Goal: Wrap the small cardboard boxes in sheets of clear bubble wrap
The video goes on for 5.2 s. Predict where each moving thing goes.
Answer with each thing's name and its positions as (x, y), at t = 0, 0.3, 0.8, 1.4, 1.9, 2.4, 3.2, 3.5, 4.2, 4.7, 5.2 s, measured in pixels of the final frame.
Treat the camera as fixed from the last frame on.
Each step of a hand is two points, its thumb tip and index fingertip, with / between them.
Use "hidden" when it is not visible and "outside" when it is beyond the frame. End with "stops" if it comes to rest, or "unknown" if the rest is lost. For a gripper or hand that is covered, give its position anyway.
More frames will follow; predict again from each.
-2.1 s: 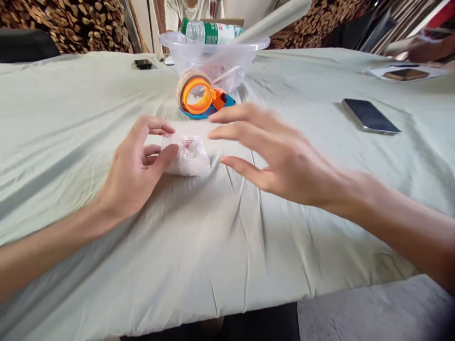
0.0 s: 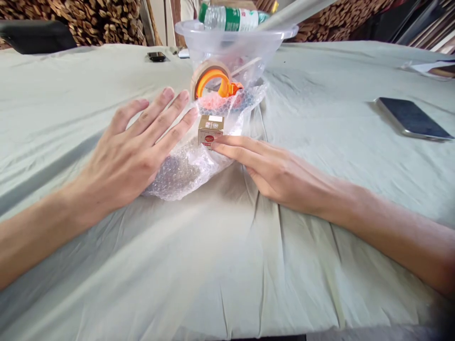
clear bubble wrap sheet: (199, 153) (202, 149) (203, 162) (203, 173) (216, 176) (223, 176) (222, 178) (217, 178) (219, 175) (218, 174) (222, 175)
small brown cardboard box: (210, 131) (211, 129) (217, 136) (221, 143) (258, 144) (251, 134) (284, 123) stops
left hand: (168, 149)/(196, 113) (170, 153)/(189, 145) (199, 174)/(198, 158) (205, 191)/(203, 150) (206, 193)/(202, 150) (198, 188)/(198, 151) (199, 187)/(199, 151) (196, 181)/(192, 147) (195, 183)/(190, 144) (192, 181)/(193, 146) (194, 186)/(194, 145)
right hand: (252, 160)/(209, 149) (240, 153)/(214, 141) (219, 152)/(217, 121) (221, 155)/(220, 125) (245, 138)/(245, 135) (248, 145)/(242, 125) (238, 165)/(227, 119) (229, 179)/(222, 146) (237, 179)/(234, 140) (235, 180)/(230, 142) (248, 151)/(239, 119)

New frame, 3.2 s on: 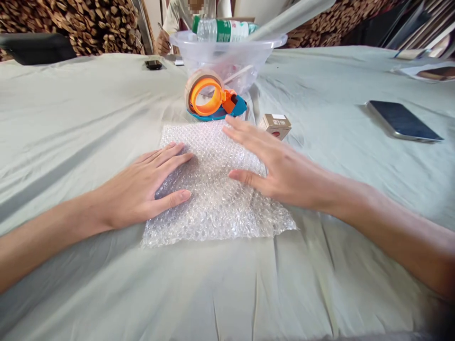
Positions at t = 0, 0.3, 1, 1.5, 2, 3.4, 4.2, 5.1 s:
small brown cardboard box: (276, 128) (276, 128) (276, 128) (276, 128) (276, 128) (276, 128) (211, 148) (209, 148)
left hand: (192, 194)/(193, 157) (189, 187)/(186, 153) (187, 190)/(185, 150) (185, 188)/(187, 152) (187, 193)/(188, 151) (189, 193)/(181, 140) (188, 193)/(178, 133) (187, 194)/(179, 139)
right hand: (230, 171)/(218, 126) (222, 185)/(216, 152) (229, 184)/(227, 146) (228, 185)/(223, 148) (239, 157)/(231, 125) (235, 149)/(219, 126) (248, 129)/(212, 130) (244, 142)/(211, 140)

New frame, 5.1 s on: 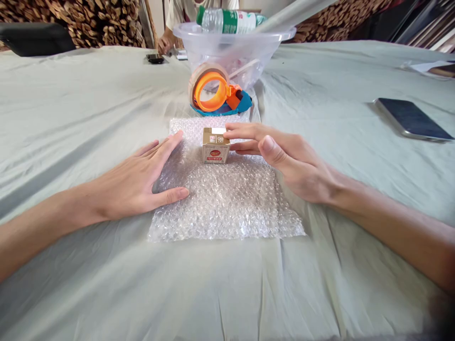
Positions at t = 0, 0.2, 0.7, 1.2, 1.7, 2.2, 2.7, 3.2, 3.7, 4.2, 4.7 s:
clear bubble wrap sheet: (218, 180) (218, 180) (219, 180) (221, 181) (223, 180) (205, 181) (210, 181) (219, 180) (213, 177) stops
left hand: (192, 192)/(183, 135) (180, 162)/(171, 124) (179, 165)/(183, 135) (181, 159)/(176, 139) (175, 149)/(182, 145) (184, 152)/(187, 138) (185, 147)/(199, 135) (189, 156)/(215, 134) (209, 134)/(200, 110) (211, 134)/(202, 153) (224, 139)/(218, 123)
right hand: (254, 139)/(218, 136) (253, 130)/(235, 120) (253, 155)/(247, 129) (247, 146)/(250, 132) (243, 129)/(234, 147) (228, 163)/(212, 146) (226, 173)/(207, 144) (229, 171)/(206, 146) (230, 161)/(206, 151) (237, 157)/(209, 148) (235, 156)/(209, 151)

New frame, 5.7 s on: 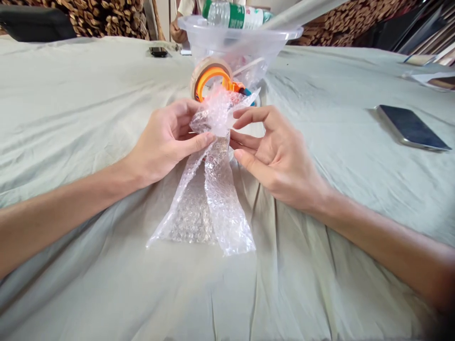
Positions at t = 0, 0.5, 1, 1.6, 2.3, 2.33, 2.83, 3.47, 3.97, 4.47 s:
clear bubble wrap sheet: (210, 172) (212, 171) (214, 180) (213, 187) (218, 183) (219, 184) (207, 169) (213, 139) (218, 122) (222, 125)
small brown cardboard box: (215, 144) (217, 143) (218, 146) (218, 147) (218, 148) (217, 149) (215, 152) (212, 155) (214, 155) (214, 152)
left hand: (238, 138)/(212, 118) (236, 143)/(225, 121) (235, 133)/(225, 113) (212, 136)/(220, 141) (204, 155)/(209, 140) (204, 155)/(209, 141) (202, 144)/(201, 151) (208, 148)/(190, 149) (229, 140)/(205, 146) unknown
right hand: (232, 150)/(233, 132) (235, 148)/(242, 86) (234, 145)/(217, 127) (242, 150)/(215, 153) (236, 150)/(213, 147) (237, 150)/(214, 147) (220, 152)/(217, 149) (213, 142)/(239, 150) (213, 135)/(242, 148) (216, 120)/(246, 150)

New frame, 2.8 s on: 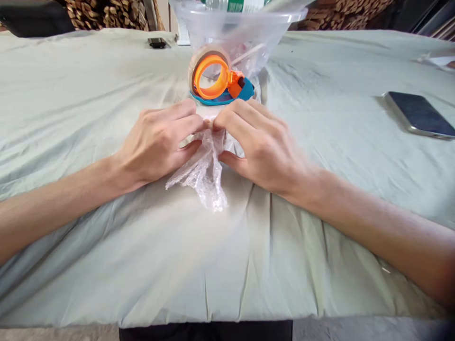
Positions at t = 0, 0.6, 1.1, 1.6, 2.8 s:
clear bubble wrap sheet: (205, 159) (209, 129) (213, 112) (216, 114) (214, 139)
left hand: (199, 134)/(198, 142) (204, 138)/(186, 139) (224, 128)/(202, 136) unknown
right hand: (217, 142)/(214, 140) (210, 132)/(235, 139) (210, 125)/(238, 137) (209, 108)/(241, 138) (220, 122)/(206, 126)

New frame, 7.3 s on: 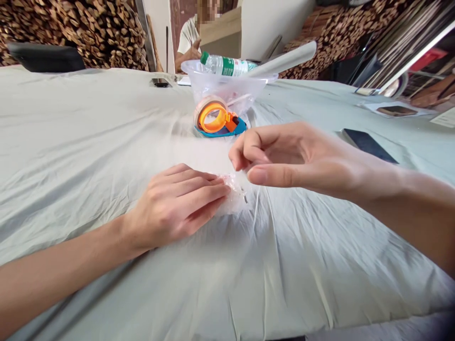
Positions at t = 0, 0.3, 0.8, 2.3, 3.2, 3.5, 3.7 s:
strip of clear tape: (238, 178) (234, 174) (238, 167) (221, 180) (225, 175) stops
right hand: (235, 177)/(275, 170) (220, 186)/(248, 169) (226, 183)/(250, 165) (210, 193)/(242, 178) (216, 172)/(226, 177) (215, 172)/(224, 175) (213, 176)/(222, 171)

